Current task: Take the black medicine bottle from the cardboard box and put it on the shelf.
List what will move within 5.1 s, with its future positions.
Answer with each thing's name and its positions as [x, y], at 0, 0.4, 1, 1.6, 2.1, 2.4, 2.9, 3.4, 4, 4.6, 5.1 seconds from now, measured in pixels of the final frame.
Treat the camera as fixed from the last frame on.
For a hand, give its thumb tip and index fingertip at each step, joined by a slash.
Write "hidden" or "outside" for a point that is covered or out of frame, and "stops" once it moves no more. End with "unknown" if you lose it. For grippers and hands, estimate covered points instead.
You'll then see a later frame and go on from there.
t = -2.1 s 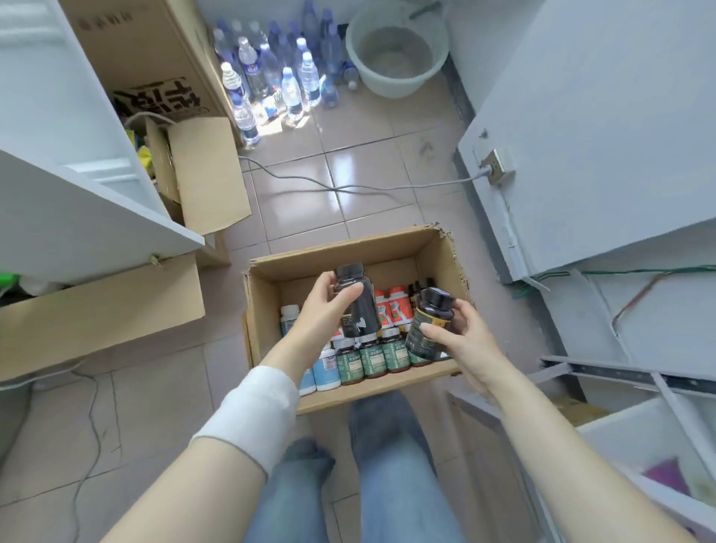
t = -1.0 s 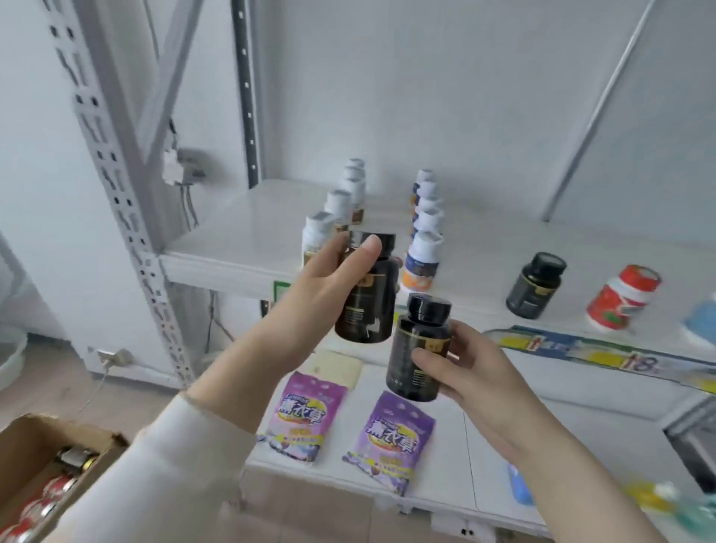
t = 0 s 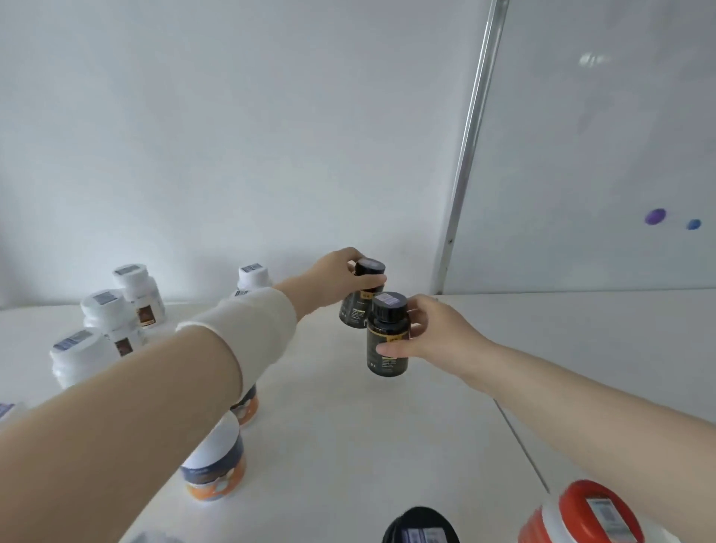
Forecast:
black medicine bottle: [387, 335] [370, 327] [368, 325] hidden hidden hidden hidden hidden hidden hidden hidden
left hand: [386, 279]/[373, 271] [374, 284]/[362, 276] [368, 269]/[346, 251] [138, 387]/[147, 312] unknown
right hand: [373, 348]/[386, 311] [359, 335]/[373, 305] [357, 317]/[380, 281] [259, 416]/[284, 327] unknown

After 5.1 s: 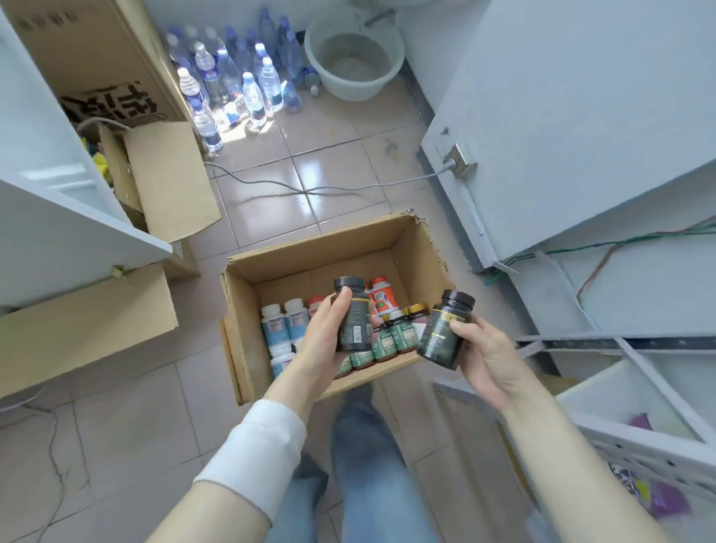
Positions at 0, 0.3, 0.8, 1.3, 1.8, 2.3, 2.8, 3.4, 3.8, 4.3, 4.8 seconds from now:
black medicine bottle: [352, 315] [424, 427] hidden hidden hidden hidden hidden hidden hidden hidden hidden
black medicine bottle: [445, 329] [519, 505] hidden hidden hidden hidden hidden hidden hidden hidden hidden
left hand: [350, 290]/[366, 299] [433, 398]/[460, 416] unknown
right hand: [439, 323]/[436, 304] [536, 527]/[509, 456] unknown

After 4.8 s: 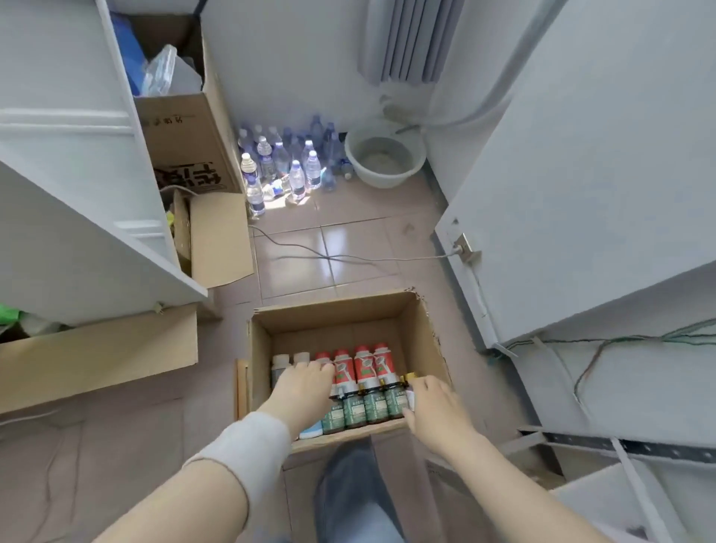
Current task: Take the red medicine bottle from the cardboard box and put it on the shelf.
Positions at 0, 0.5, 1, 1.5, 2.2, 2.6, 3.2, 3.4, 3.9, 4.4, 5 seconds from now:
red medicine bottle: [365, 368] [365, 368] [362, 358] [355, 337] outside hidden hidden hidden hidden hidden hidden
red medicine bottle: [385, 365] [385, 365] [387, 357] [398, 346] outside hidden hidden hidden hidden hidden hidden
left hand: [331, 392]/[328, 367] [362, 349]/[355, 338] [364, 343]/[358, 336] [348, 319]/[347, 312] outside unknown
right hand: [402, 401]/[408, 375] [378, 357]/[389, 353] [377, 360]/[389, 356] [390, 345]/[395, 344] outside unknown

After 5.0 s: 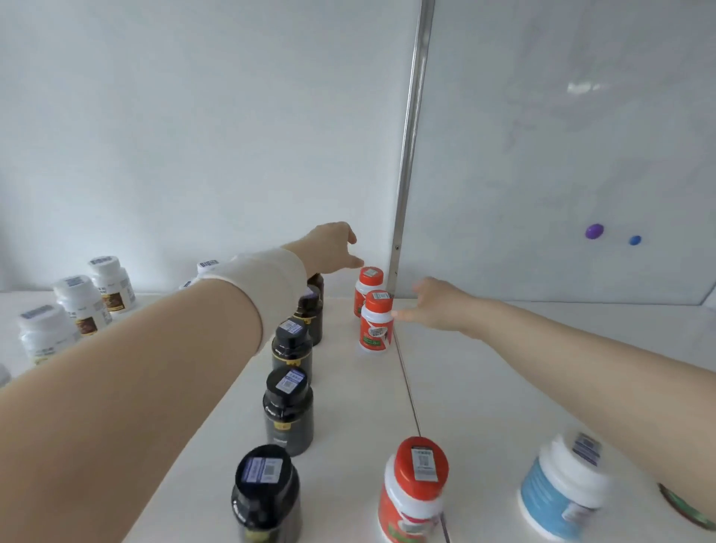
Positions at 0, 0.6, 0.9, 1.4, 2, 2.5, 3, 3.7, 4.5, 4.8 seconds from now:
left hand: [365, 259]/[352, 239] outside unknown
right hand: [385, 312]/[406, 296] [103, 488]/[147, 395] unknown

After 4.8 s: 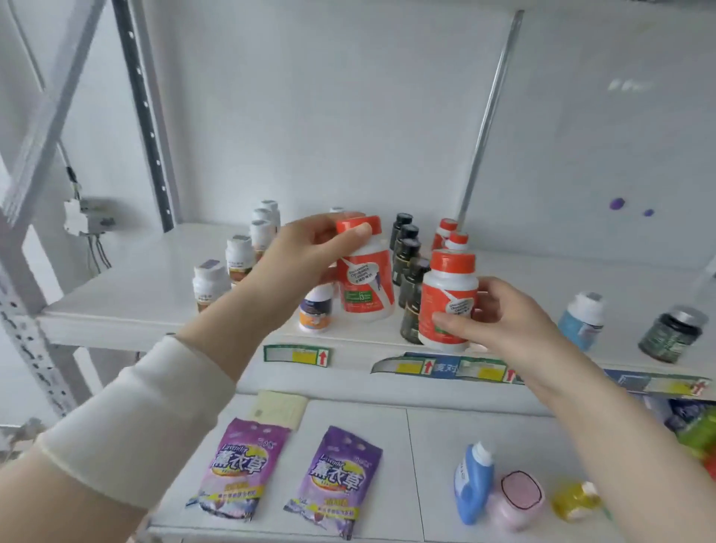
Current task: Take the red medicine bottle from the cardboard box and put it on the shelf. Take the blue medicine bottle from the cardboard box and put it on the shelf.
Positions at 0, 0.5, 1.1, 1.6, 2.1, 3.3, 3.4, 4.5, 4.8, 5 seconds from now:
red medicine bottle: [364, 266] [480, 237] [463, 262] stops
red medicine bottle: [449, 300] [535, 248] [479, 283] stops
left hand: [371, 230]/[373, 224] [497, 218]/[485, 205] [475, 254]/[466, 244] [475, 258]/[467, 244] [456, 235]/[455, 215] outside outside outside outside outside
right hand: [429, 317]/[444, 287] [514, 259]/[531, 240] [465, 293]/[476, 274] [467, 287]/[477, 270] [506, 247]/[515, 236] outside outside outside outside outside

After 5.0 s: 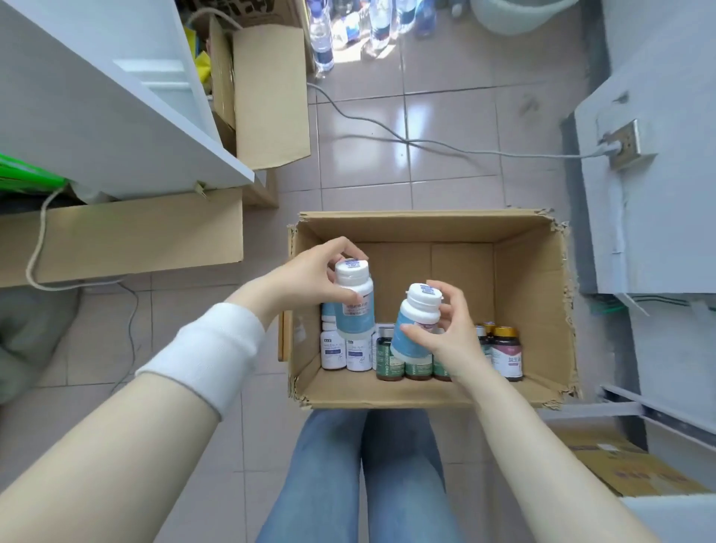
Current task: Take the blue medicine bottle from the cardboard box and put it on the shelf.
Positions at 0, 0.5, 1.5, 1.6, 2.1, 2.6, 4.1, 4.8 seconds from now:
blue medicine bottle with white cap: [354, 298] outside hidden hidden hidden hidden hidden hidden
blue medicine bottle with white cap: [416, 322] outside hidden hidden hidden hidden hidden hidden
left hand: [363, 298]/[367, 263] outside/[706, 431] unknown
right hand: [401, 327]/[424, 283] outside/[591, 491] unknown

